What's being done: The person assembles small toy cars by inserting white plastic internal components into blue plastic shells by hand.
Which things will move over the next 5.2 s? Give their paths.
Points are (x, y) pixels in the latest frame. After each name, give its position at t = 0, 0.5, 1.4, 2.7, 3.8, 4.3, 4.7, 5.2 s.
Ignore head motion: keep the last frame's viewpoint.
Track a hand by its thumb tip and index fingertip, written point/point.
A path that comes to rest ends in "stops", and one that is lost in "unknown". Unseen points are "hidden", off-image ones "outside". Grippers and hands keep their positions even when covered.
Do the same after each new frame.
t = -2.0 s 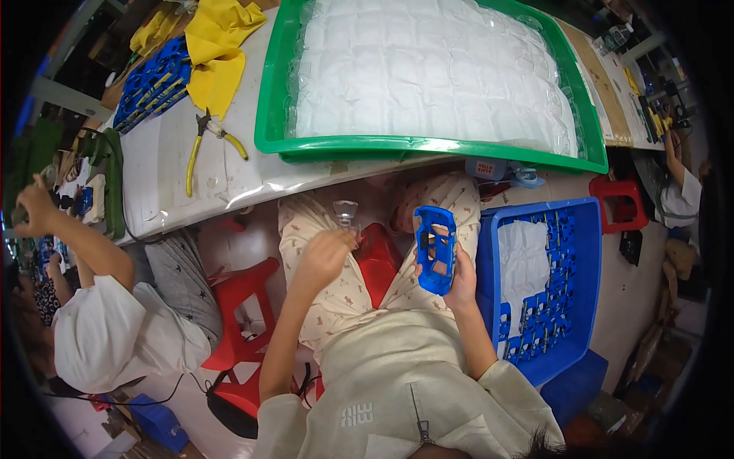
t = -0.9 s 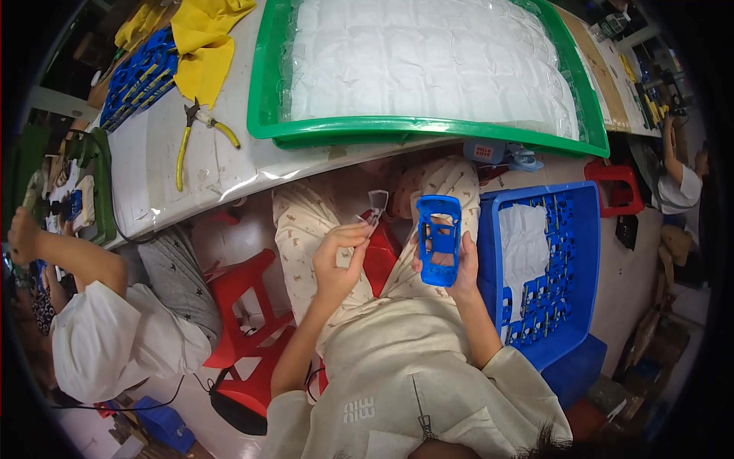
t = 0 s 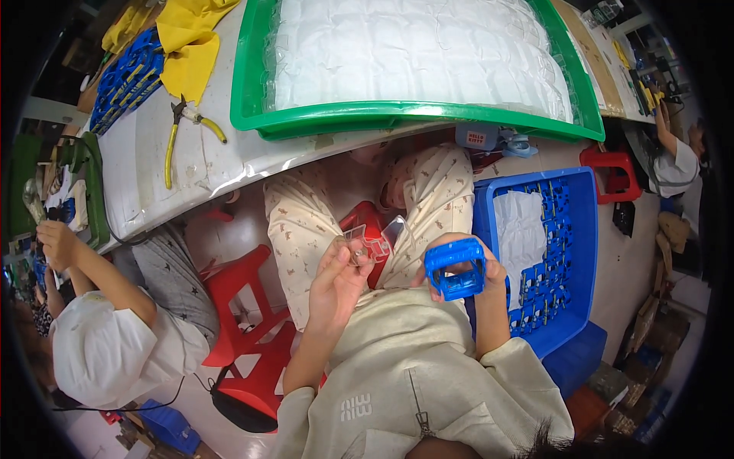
blue toy car shell: (455, 269) (458, 269) (485, 261) (445, 304) (441, 258) (435, 239) (430, 242) (420, 246)
clear plastic window insert: (375, 242) (356, 221) (377, 243) (374, 254) (380, 279) (433, 265) (433, 261) (425, 251)
left hand: (339, 248)/(344, 246) (321, 245)/(333, 238) (344, 240)/(349, 233) (338, 247)/(345, 243) (364, 300)/(359, 299) (414, 300)/(423, 290) (418, 291)/(428, 284) (441, 292)/(426, 249)
right hand: (498, 268)/(429, 251) (490, 267)/(407, 248) (508, 245)/(441, 234) (485, 327)/(427, 283) (478, 247)/(417, 246) (465, 226)/(431, 213) (463, 230)/(429, 215) (451, 235)/(419, 221)

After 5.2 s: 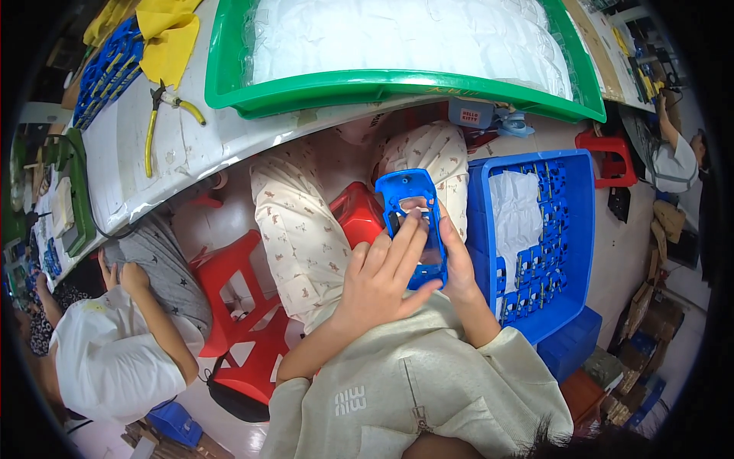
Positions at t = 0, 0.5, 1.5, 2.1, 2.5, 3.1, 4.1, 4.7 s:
blue toy car shell: (412, 227) (402, 234) (396, 225) (391, 222) (391, 222) (386, 223) (110, 195) hidden
clear plastic window insert: (417, 233) (409, 238) (397, 226) (393, 222) (393, 222) (388, 219) hidden hidden
left hand: (436, 276)/(418, 231) (400, 221)/(392, 209) (393, 212)/(384, 207) (387, 206)/(377, 200) (387, 206)/(375, 200) (395, 227)/(387, 211) (127, 133)/(98, 138) outside
right hand: (445, 215)/(411, 201) (429, 224)/(403, 202) (405, 216)/(409, 218) (407, 233)/(396, 209) (405, 231)/(394, 211) (402, 229)/(392, 214) (362, 197)/(357, 184) (496, 236)/(498, 231)

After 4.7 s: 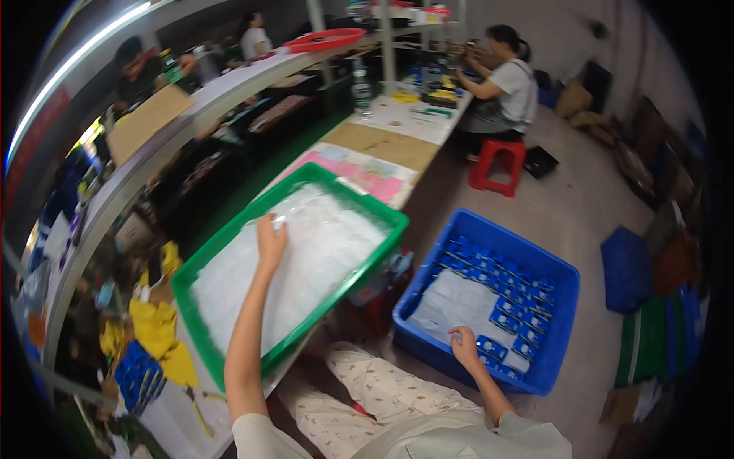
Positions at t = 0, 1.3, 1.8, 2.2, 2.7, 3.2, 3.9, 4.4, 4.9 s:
blue toy car shell: hidden (507, 323) (473, 335) (382, 379) (372, 390) (380, 380) (379, 382) (368, 379) (366, 382)
clear plastic window insert: hidden (273, 266) (217, 380) (266, 394) (333, 403) (337, 406) (343, 408) (320, 407) (369, 404)
left hand: (284, 224)/(274, 214) (272, 281)/(269, 269) (228, 396)/(222, 394) (326, 424)/(323, 418) (324, 410)/(324, 405) (312, 414)/(323, 409) (309, 410)/(316, 418) (323, 423)/(320, 420) (370, 426)/(369, 419)
right hand: (454, 336)/(452, 332) (505, 339)/(517, 333) (490, 343)/(462, 317) (399, 376)/(366, 375) (385, 391)/(353, 377) (397, 375)/(355, 377) (397, 378)/(353, 380) (381, 375)/(355, 362) (376, 371)/(359, 362)

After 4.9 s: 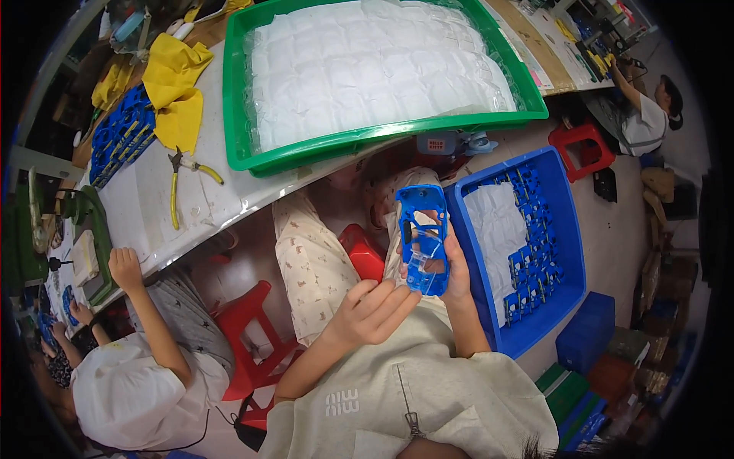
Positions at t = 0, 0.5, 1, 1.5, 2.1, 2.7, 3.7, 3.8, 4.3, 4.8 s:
blue toy car shell: (423, 239) (414, 249) (393, 256) (396, 247) (388, 249) (373, 267) (354, 278) (358, 275) (356, 268) (347, 254)
clear plastic window insert: (422, 270) (420, 255) (399, 258) (397, 247) (392, 239) (379, 230) (368, 229) (369, 229) (371, 227) (368, 223)
left hand: (404, 299)/(412, 290) (419, 283)/(420, 263) (392, 240)/(386, 235) (391, 233)/(386, 225) (386, 225)/(375, 216) (374, 218)/(372, 206) (356, 216)/(351, 210) (359, 217)/(353, 211) (360, 218)/(355, 214) (368, 236)/(360, 227)
right hand: (452, 233)/(424, 210) (439, 246)/(416, 218) (416, 258)/(400, 232) (403, 233)/(402, 232) (399, 227)/(395, 225) (387, 221)/(385, 220) (378, 236)/(365, 218) (379, 236)/(366, 220) (383, 237)/(368, 222) (375, 233)/(365, 223)

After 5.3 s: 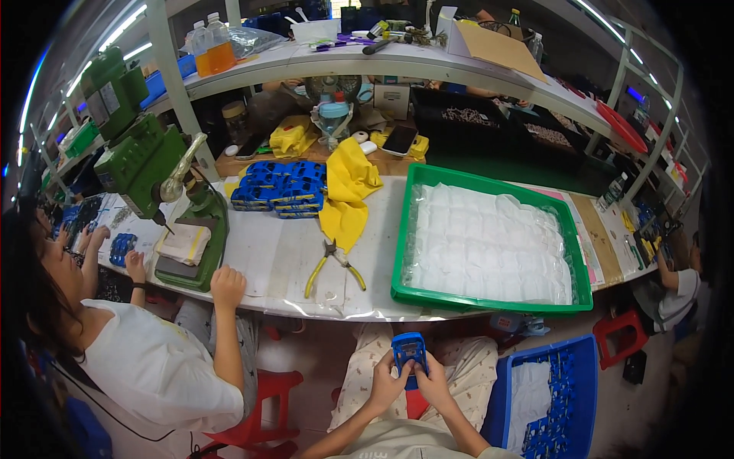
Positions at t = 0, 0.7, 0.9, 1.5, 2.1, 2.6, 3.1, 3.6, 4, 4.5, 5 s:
blue toy car shell: (411, 359) (351, 333) (287, 248) (173, 236) stops
blue toy car shell: hidden hidden hidden hidden hidden hidden hidden (522, 356) (492, 360) (484, 358) (469, 364)
clear plastic window insert: hidden hidden hidden hidden hidden (554, 248) (570, 248) (468, 331) (467, 356) (453, 354) (446, 355)
left hand: (410, 361)/(407, 356) (372, 338)/(338, 319) (324, 272)/(297, 253) (492, 246)/(489, 218) (555, 287)/(556, 268) (553, 269)/(554, 262) (572, 255)/(573, 245) (456, 319)/(463, 310) (458, 337)/(465, 327) (450, 339)/(454, 329) (441, 336)/(446, 331)
right hand: (415, 364)/(410, 355) (376, 372)/(385, 345) (415, 374)/(420, 354) (458, 372)/(460, 365) (549, 423)/(556, 420) (533, 445)/(546, 442) (549, 432)/(570, 428) (543, 358)/(513, 336) (502, 361)/(485, 333) (499, 355)/(477, 329) (475, 365)/(465, 339)

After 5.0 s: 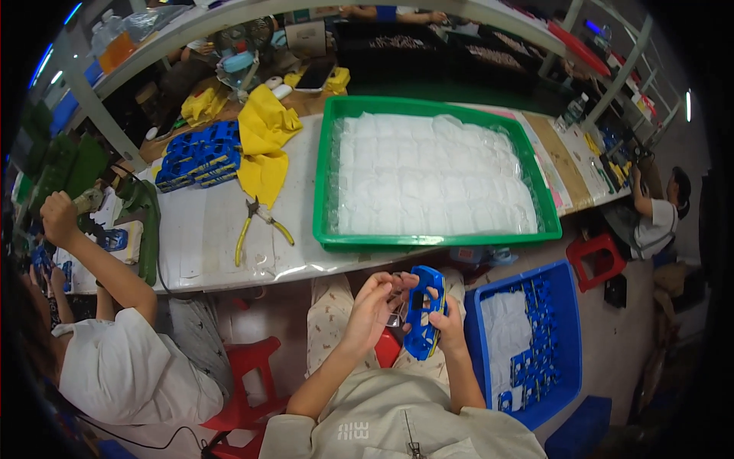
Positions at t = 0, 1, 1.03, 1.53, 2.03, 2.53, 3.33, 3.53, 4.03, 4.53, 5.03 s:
blue toy car shell: (423, 312) (425, 312) (425, 310) (454, 331) (459, 341) (459, 340) (451, 342) (449, 343) (449, 340) (440, 338) (440, 336)
clear plastic window insert: (396, 304) (363, 302) (358, 294) (388, 312) (404, 316) (403, 314) (398, 318) (397, 318) (395, 314) stops
left hand: (385, 284)/(390, 277) (348, 322)/(354, 315) (347, 320)/(352, 314) (366, 319)/(365, 315) (389, 321)/(395, 315) (375, 309)/(383, 301) (382, 319)/(385, 320) (378, 317)/(383, 319) (362, 300)/(366, 310) (379, 313)/(386, 312) (370, 313)/(375, 308)
right hand: (429, 315)/(415, 284) (439, 301)/(412, 285) (439, 302)/(413, 286) (473, 333)/(427, 301) (477, 343)/(433, 311) (481, 340)/(433, 317) (471, 344)/(431, 314) (467, 345)/(423, 319) (466, 342)/(429, 314) (455, 342)/(430, 311) (456, 337)/(420, 312)

